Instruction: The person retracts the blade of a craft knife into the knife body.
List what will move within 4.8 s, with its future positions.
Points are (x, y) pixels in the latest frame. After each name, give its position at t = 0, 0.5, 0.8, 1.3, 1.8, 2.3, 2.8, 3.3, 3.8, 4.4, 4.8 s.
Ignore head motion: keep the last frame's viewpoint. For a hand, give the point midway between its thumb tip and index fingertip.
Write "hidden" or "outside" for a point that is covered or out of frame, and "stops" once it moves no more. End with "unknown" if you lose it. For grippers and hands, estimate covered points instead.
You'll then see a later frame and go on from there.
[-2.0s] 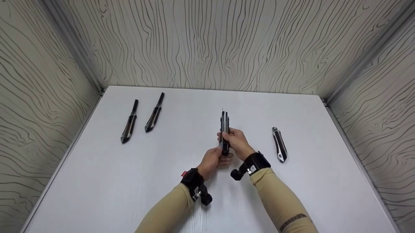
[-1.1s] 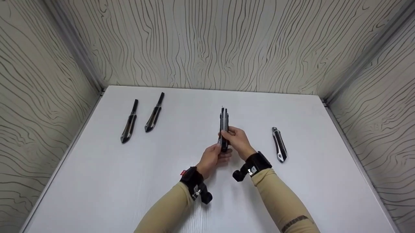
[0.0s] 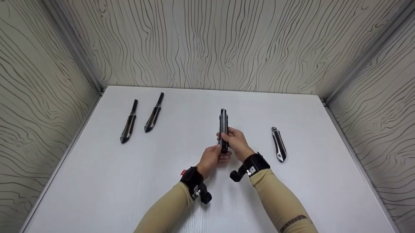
black craft knife with silver blade: (224, 131) (223, 130) (223, 131) (222, 131) (228, 133) (239, 134) (251, 138) (258, 142) (260, 143) (263, 144) (264, 144)
left hand: (228, 152) (227, 151) (228, 153) (227, 152) (232, 154) (244, 155) (256, 161) (243, 160) (233, 157) stops
right hand: (227, 137) (226, 137) (226, 138) (225, 139) (232, 141) (243, 142) (255, 146) (263, 149) (265, 150) (269, 152) (271, 151)

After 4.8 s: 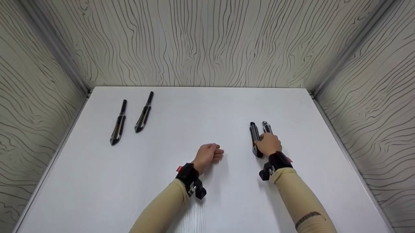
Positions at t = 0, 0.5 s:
left hand: (223, 151) (215, 147)
right hand: (262, 145) (255, 138)

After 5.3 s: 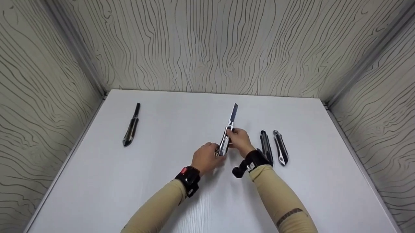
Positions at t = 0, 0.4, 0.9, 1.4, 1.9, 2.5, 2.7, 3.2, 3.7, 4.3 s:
left hand: (226, 159) (227, 162) (232, 163) (233, 165) (232, 165) (231, 164) (231, 164) (231, 164) stops

